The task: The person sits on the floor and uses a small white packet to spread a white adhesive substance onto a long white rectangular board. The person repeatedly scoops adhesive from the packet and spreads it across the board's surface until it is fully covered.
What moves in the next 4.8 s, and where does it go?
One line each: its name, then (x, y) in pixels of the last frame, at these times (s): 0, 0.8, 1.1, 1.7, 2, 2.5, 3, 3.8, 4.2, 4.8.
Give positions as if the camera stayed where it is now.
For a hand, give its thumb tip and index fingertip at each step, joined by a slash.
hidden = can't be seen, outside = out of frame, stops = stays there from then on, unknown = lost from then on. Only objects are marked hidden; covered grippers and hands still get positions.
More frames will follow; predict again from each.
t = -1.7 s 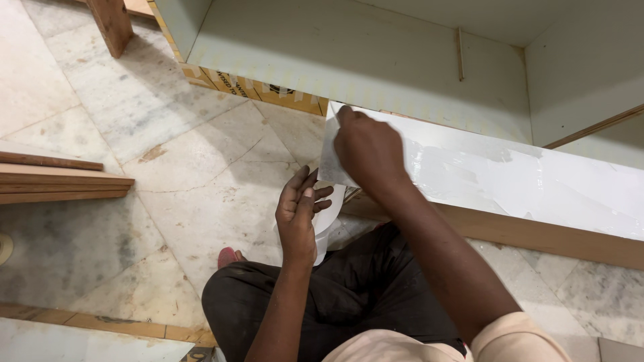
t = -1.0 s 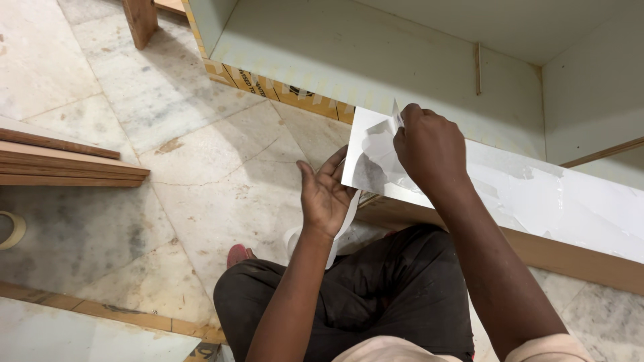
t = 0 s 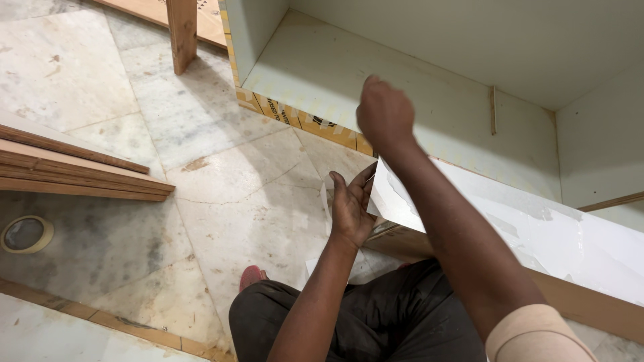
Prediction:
small white spreader card with blue logo: (399, 116) (385, 121) (371, 135) (363, 181) (391, 175) (425, 181) (456, 187) (437, 187) (359, 212) (403, 210)
left hand: (328, 171)/(378, 165) (326, 175)/(377, 167) (328, 178)/(380, 169) (316, 192)/(369, 182) (313, 193)/(366, 184) (311, 193)/(367, 184) (318, 195)/(370, 188) (317, 197)/(368, 191) stops
right hand: (374, 100)/(375, 95) (392, 136)/(397, 129) (376, 156)/(378, 149) (378, 208)/(373, 194) (403, 198)/(405, 188) (415, 229)/(419, 220) (465, 198)/(472, 188) (441, 204)/(445, 196) (382, 226)/(385, 223) (420, 223)/(422, 219)

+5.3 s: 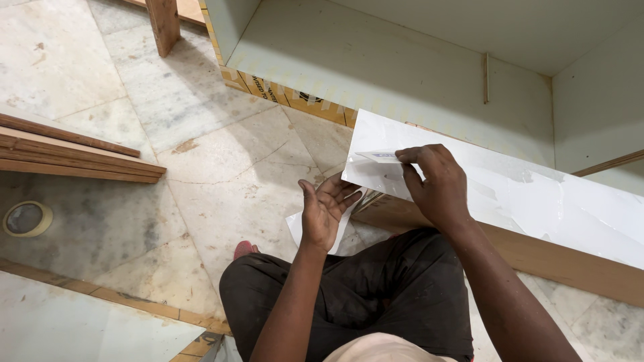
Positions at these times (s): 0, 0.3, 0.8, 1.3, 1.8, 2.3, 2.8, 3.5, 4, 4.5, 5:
small white spreader card with blue logo: (382, 157) (387, 161) (410, 163) (463, 162) (425, 163) (359, 182) (374, 162) (448, 184) (452, 176) (472, 165) (454, 168)
long white laminate board: (513, 194) (515, 198) (534, 195) (534, 195) (534, 195) (520, 197) (514, 200) (522, 192) (561, 201) stops
left hand: (298, 181)/(351, 171) (298, 186)/(344, 171) (335, 202)/(340, 173) (402, 220)/(414, 187) (385, 230)/(372, 207) (298, 191)/(334, 177) (306, 187)/(347, 175) (288, 166)/(331, 153) (331, 198)/(324, 171) (410, 225)/(431, 194) (414, 249)/(424, 216)
right hand: (407, 167)/(403, 160) (411, 173)/(409, 165) (434, 174)/(436, 170) (483, 175)/(487, 168) (446, 174)/(447, 166) (373, 202)/(374, 192) (395, 162)/(384, 154) (470, 191)/(457, 187) (476, 183)/(464, 178) (498, 174)/(492, 167) (472, 169)/(470, 166)

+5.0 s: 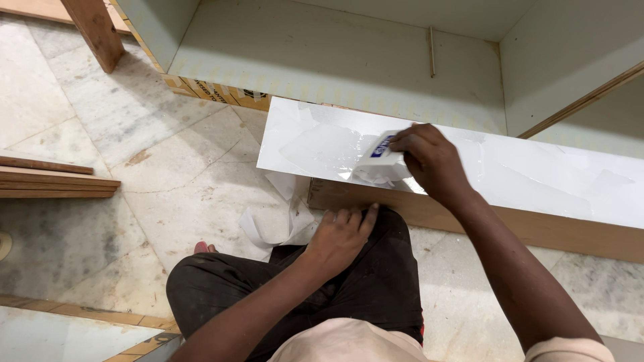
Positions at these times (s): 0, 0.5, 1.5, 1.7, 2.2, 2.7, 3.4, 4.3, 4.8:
small white spreader card with blue logo: (382, 152) (407, 166) (413, 155) (431, 158) (450, 164) (456, 163) hidden (397, 140) (372, 127)
long white laminate board: (488, 169) (486, 168) (489, 168) (530, 176) (530, 176) (530, 176) (530, 176) (464, 166) (431, 152)
left hand: (363, 237)/(368, 203) (324, 197)/(338, 188) (323, 200)/(331, 181) (338, 212)/(317, 184) (371, 225)/(338, 191) (384, 235)/(395, 209) (380, 258)/(377, 234) (277, 150)/(278, 148) (262, 83)/(301, 86)
right hand: (400, 150)/(396, 147) (422, 168)/(414, 169) (431, 167)/(427, 160) (448, 169)/(447, 161) (467, 175)/(468, 165) (473, 174)/(476, 165) (432, 144)/(438, 126) (399, 132)/(409, 132) (368, 112)/(378, 118)

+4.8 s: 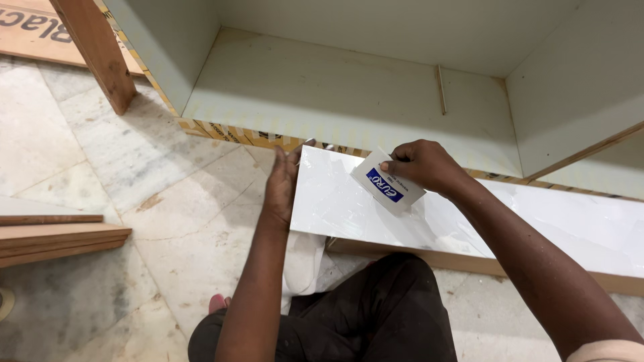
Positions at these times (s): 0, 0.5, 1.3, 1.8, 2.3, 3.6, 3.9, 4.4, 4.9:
small white spreader card with blue logo: (387, 182) (398, 164) (377, 155) (409, 154) (432, 155) (475, 170) (514, 206) (525, 176) (439, 183)
long white laminate board: (453, 213) (453, 210) (445, 211) (453, 209) (467, 213) (491, 217) stops
left hand: (277, 145)/(313, 142) (302, 140)/(322, 142) (297, 147)/(316, 145) (298, 155)/(313, 149) (291, 163)/(295, 155) (416, 295)/(413, 261) (437, 295)/(433, 258) (439, 293)/(430, 260) (444, 294)/(433, 259)
right hand: (383, 169)/(393, 173) (392, 150)/(402, 156) (372, 140)/(381, 139) (402, 142)/(409, 139) (424, 146)/(431, 142) (474, 158)/(481, 150) (513, 196)/(518, 191) (523, 167)/(529, 159) (431, 173)/(438, 169)

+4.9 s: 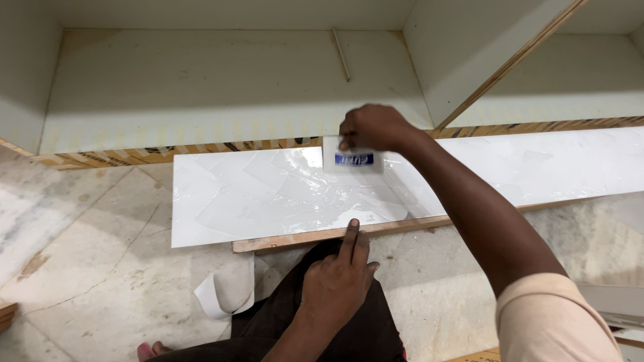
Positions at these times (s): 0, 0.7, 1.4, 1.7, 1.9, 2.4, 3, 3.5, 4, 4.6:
small white spreader card with blue logo: (352, 156) (390, 137) (430, 141) (370, 120) (364, 119) (302, 129) (318, 132) (323, 147) (283, 103) (253, 140)
right hand: (341, 148)/(349, 142) (387, 127)/(391, 123) (440, 123)/(426, 120) (376, 100)/(368, 103) (374, 98)/(369, 101) (299, 109)/(300, 109) (313, 119)/(316, 116) (314, 133)/(317, 129) (281, 85)/(287, 87) (244, 121)/(247, 122)

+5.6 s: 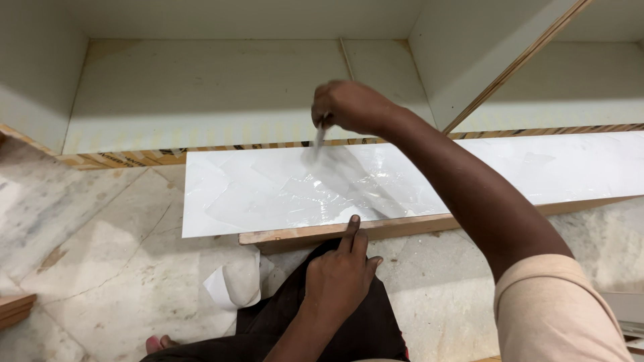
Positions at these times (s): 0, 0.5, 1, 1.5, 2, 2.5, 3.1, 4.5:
small white spreader card with blue logo: (319, 141) (469, 148) (471, 184) (405, 226) (455, 243) (422, 194) (481, 197) (310, 182)
long white laminate board: (408, 181) (409, 180) (418, 179) (424, 187) (424, 189) (424, 188) (424, 190) (407, 184)
left hand: (378, 262)/(358, 236) (360, 234)/(355, 221) (355, 255)/(362, 229) (362, 271)/(375, 260) (333, 266)/(345, 261) (328, 260)/(334, 238) (324, 267)/(324, 238) (203, 275)/(252, 243)
right hand: (319, 120)/(319, 123) (496, 146)/(482, 134) (480, 196)/(484, 194) (401, 237)/(403, 235) (445, 226)/(452, 238) (432, 201)/(436, 201) (490, 196)/(493, 198) (324, 200)/(322, 195)

